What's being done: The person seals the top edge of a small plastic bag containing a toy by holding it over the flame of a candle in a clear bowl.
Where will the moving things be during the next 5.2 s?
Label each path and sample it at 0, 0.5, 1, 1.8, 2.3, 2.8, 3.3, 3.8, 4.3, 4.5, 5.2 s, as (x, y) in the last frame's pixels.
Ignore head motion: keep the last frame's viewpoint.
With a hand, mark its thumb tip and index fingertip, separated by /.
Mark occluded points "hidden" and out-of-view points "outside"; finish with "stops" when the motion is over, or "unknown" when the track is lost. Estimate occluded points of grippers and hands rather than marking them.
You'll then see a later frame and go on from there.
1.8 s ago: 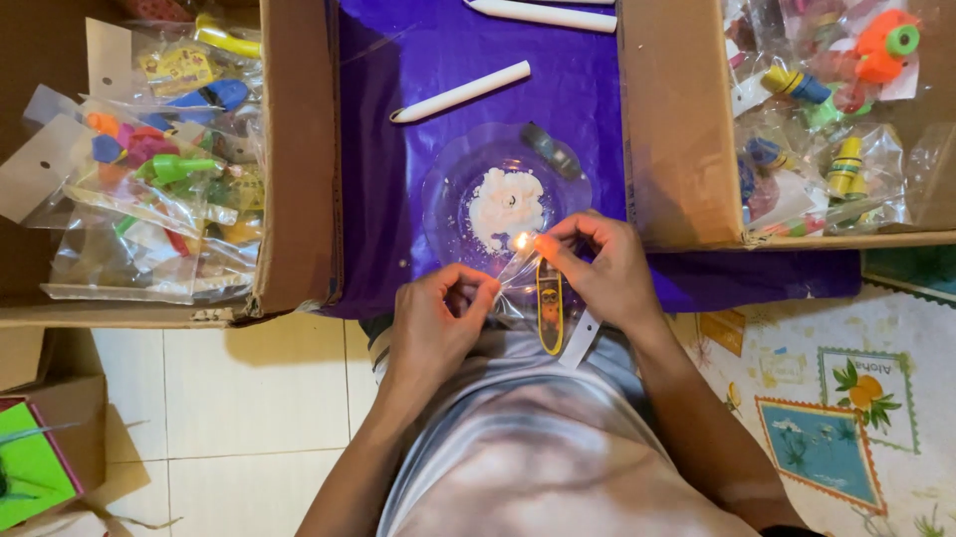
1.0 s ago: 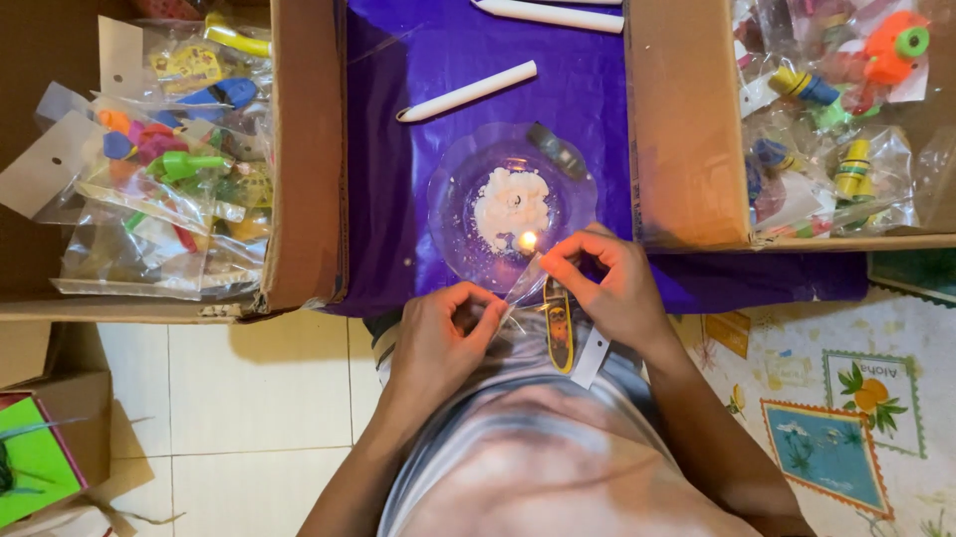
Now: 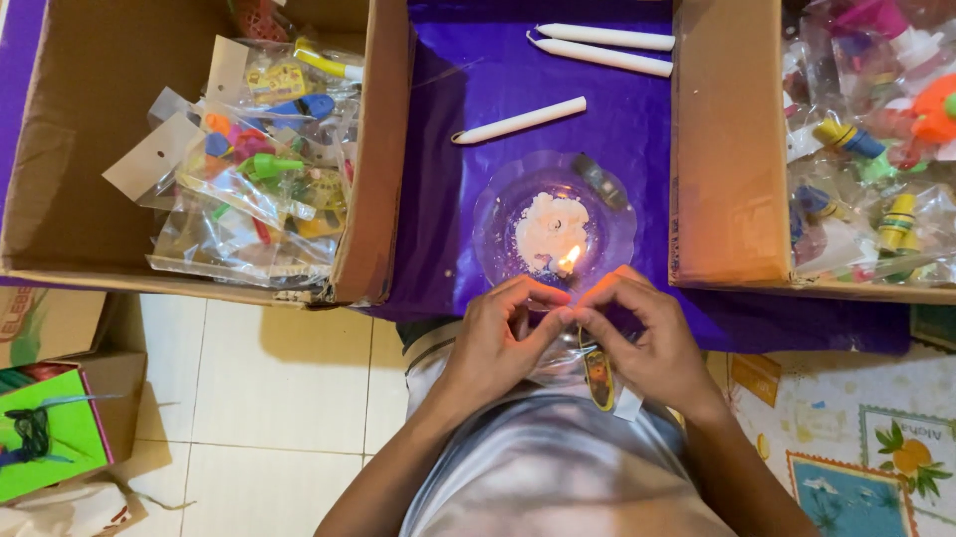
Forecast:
clear plastic bag with yellow toy skateboard: (592, 367) (577, 363) (543, 332) (525, 325) (547, 327) (580, 328) (537, 329) (589, 331) (575, 324) (569, 325) (551, 335)
left hand: (568, 313)/(567, 302) (565, 336)/(568, 345) (523, 297)/(525, 304) (499, 280)/(506, 285) (527, 276)/(525, 280) (554, 277)/(557, 284) (502, 278)/(504, 287) (561, 282)/(560, 287) (542, 277)/(542, 285) (532, 279)/(534, 287) (508, 293)/(514, 288)
right hand: (574, 314)/(577, 312) (575, 323)/(576, 316) (594, 300)/(594, 306) (576, 287)/(570, 292) (602, 285)/(595, 289) (633, 285)/(624, 293) (587, 276)/(580, 287) (647, 296)/(637, 302) (629, 283)/(620, 291) (621, 283)/(612, 291) (603, 290)/(595, 293)

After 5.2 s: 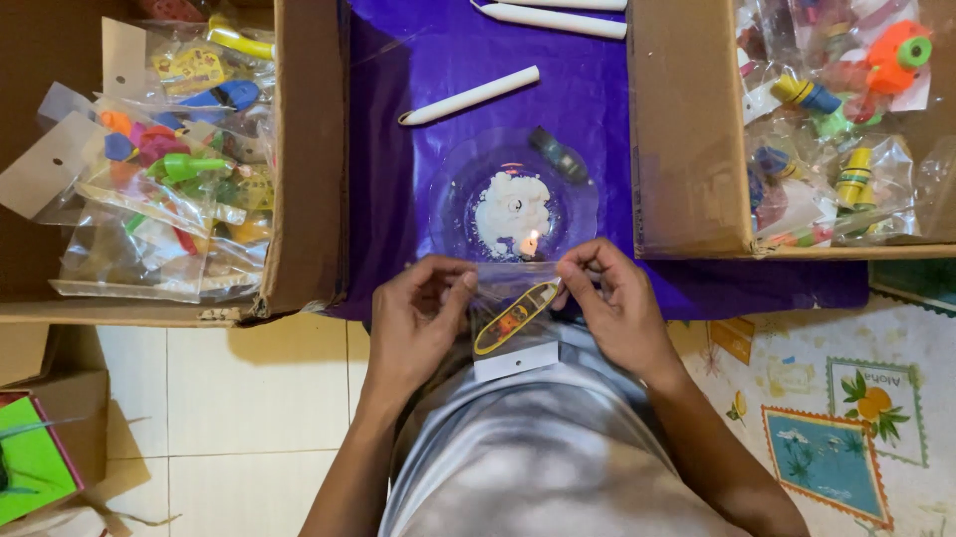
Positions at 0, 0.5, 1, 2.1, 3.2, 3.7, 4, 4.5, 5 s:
clear plastic bag with yellow toy skateboard: (517, 318) (522, 324) (533, 317) (584, 310) (579, 293) (581, 291) (575, 292) (570, 300) (568, 308)
left hand: (468, 279)/(474, 272) (508, 286)/(506, 287) (524, 290)/(521, 287) (530, 299)/(532, 299) (524, 292)/(519, 292) (521, 288)/(521, 290) (517, 289)/(515, 291) (515, 297)/(515, 299) (509, 307)/(511, 309)
right hand: (567, 267)/(559, 270) (559, 282)/(557, 291) (553, 279)/(553, 274) (577, 246)/(576, 251) (568, 229)/(568, 236) (567, 226)/(568, 235) (564, 224)/(565, 235) (561, 233)/(557, 242) (558, 245)/(556, 252)

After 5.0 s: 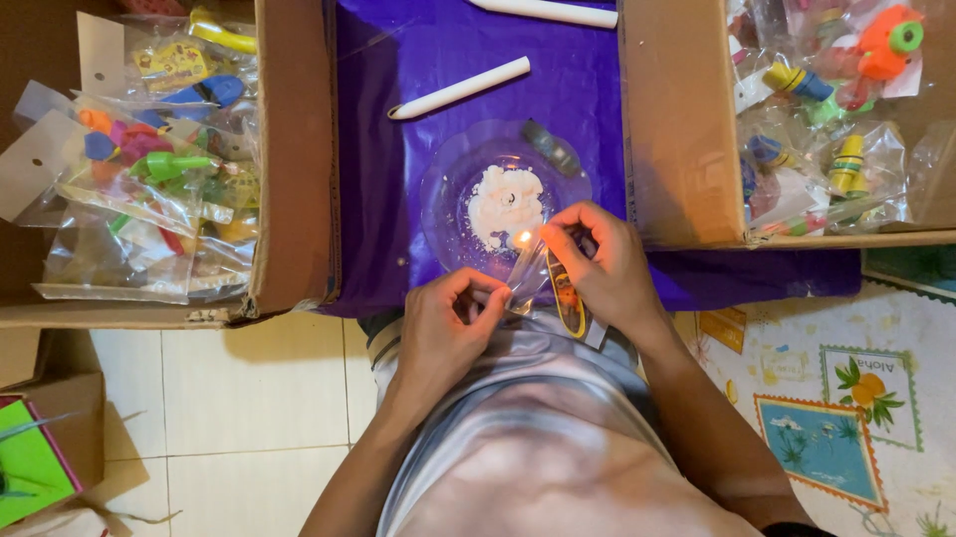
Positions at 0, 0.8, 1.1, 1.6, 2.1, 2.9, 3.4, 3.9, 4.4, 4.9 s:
clear plastic bag with yellow toy skateboard: (562, 294) (555, 310) (554, 318) (550, 328) (555, 326) (568, 285) (556, 296) (547, 302) (559, 312) (550, 333)
left hand: (502, 294)/(504, 296) (500, 317)/(502, 316) (497, 299)/(500, 288) (520, 277)/(519, 270) (521, 275)/(521, 272) (510, 272)/(518, 284) (496, 281)/(503, 293) (485, 293)/(496, 299) (504, 313)/(502, 276) (524, 292)/(520, 287)
right hand: (550, 231)/(549, 238) (539, 248)/(544, 256) (541, 261)/(543, 270) (529, 277)/(535, 281) (536, 275)/(540, 279) (570, 216)/(569, 232) (552, 228)/(552, 239) (542, 234)/(543, 243) (547, 254)/(549, 265) (528, 279)/(535, 288)

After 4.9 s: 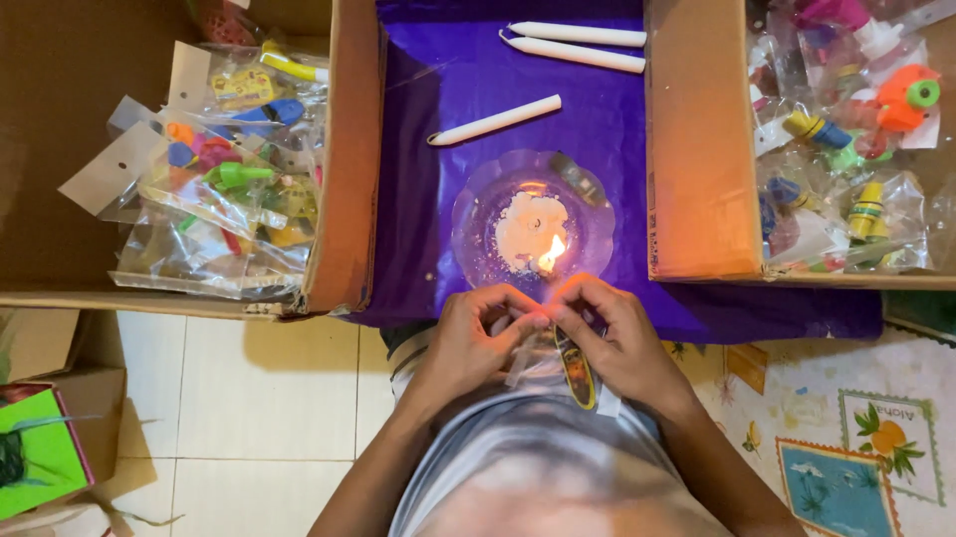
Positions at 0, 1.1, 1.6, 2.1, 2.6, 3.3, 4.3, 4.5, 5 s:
clear plastic bag with yellow toy skateboard: (566, 362) (599, 323) (531, 331) (531, 328) (519, 318) (526, 321) (555, 327) (556, 326) (547, 326)
left hand: (542, 322)/(539, 316) (536, 318)/(539, 310) (509, 275)/(512, 270) (513, 283)/(518, 283) (497, 273)/(505, 274) (498, 272)/(506, 279) (533, 279)/(534, 281) (536, 277)/(535, 279) (516, 277)/(519, 270)
right hand: (548, 310)/(554, 318) (600, 260)/(598, 265) (576, 304)/(574, 296) (565, 296)/(566, 302) (566, 281)/(564, 291) (571, 279)/(572, 292) (604, 291)/(600, 302) (606, 288)/(602, 298) (590, 284)/(584, 285)

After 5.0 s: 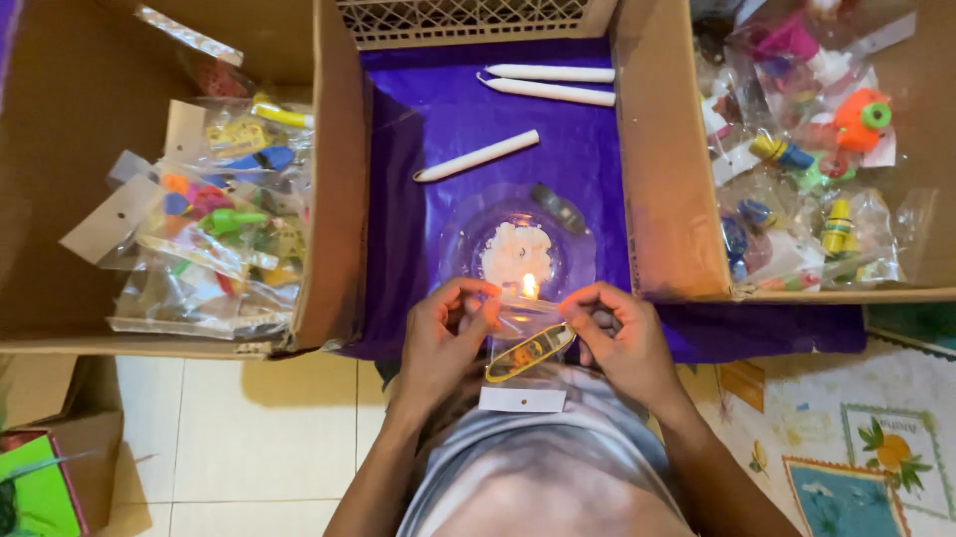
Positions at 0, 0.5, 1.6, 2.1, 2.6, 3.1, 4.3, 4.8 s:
clear plastic bag with yellow toy skateboard: (527, 354) (531, 361) (528, 367) (530, 368) (527, 368) (524, 377) (518, 358) (522, 359)
left hand: (495, 307)/(498, 299) (500, 311)/(503, 315) (518, 331)/(513, 325) (515, 332)/(510, 327) (507, 326)/(507, 326) (504, 335)/(504, 339) (497, 327)/(498, 321) (492, 325)/(492, 325)
right hand: (568, 311)/(563, 312) (562, 312)/(560, 318) (535, 339)/(534, 333) (547, 336)/(542, 332) (539, 335)/(538, 333) (538, 338)/(540, 343) (552, 330)/(549, 334) (548, 327)/(539, 330)

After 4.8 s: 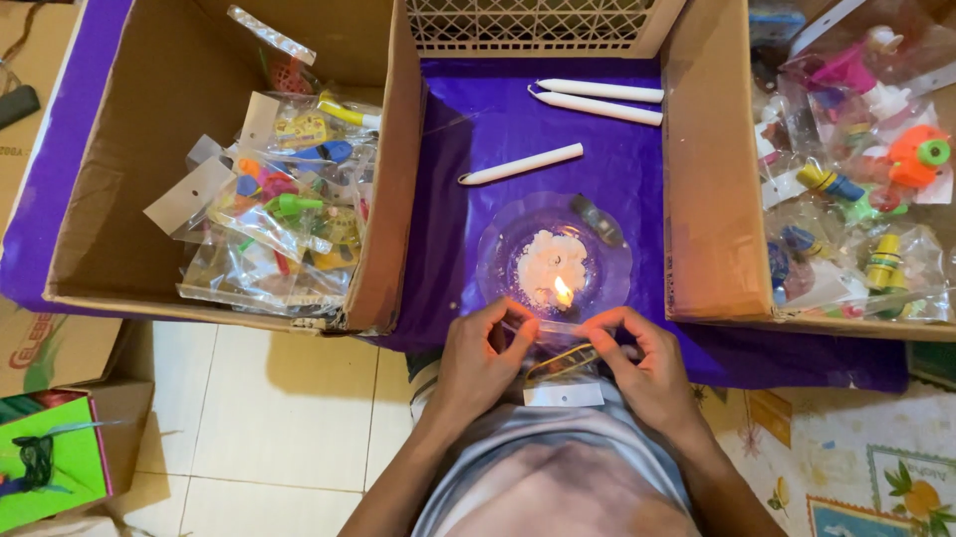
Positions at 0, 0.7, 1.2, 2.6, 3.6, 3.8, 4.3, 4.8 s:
left hand: (534, 326)/(534, 326) (539, 317)/(544, 318) (539, 312)/(539, 316) (538, 310)/(537, 316) (517, 306)/(520, 310) (519, 308)/(521, 312) (530, 313)/(529, 308) (545, 326)/(545, 324)
right hand: (589, 333)/(580, 335) (615, 318)/(607, 325) (603, 318)/(596, 326) (610, 321)/(605, 326) (590, 313)/(588, 316) (596, 314)/(592, 316) (592, 323)/(587, 325) (573, 333)/(572, 329)

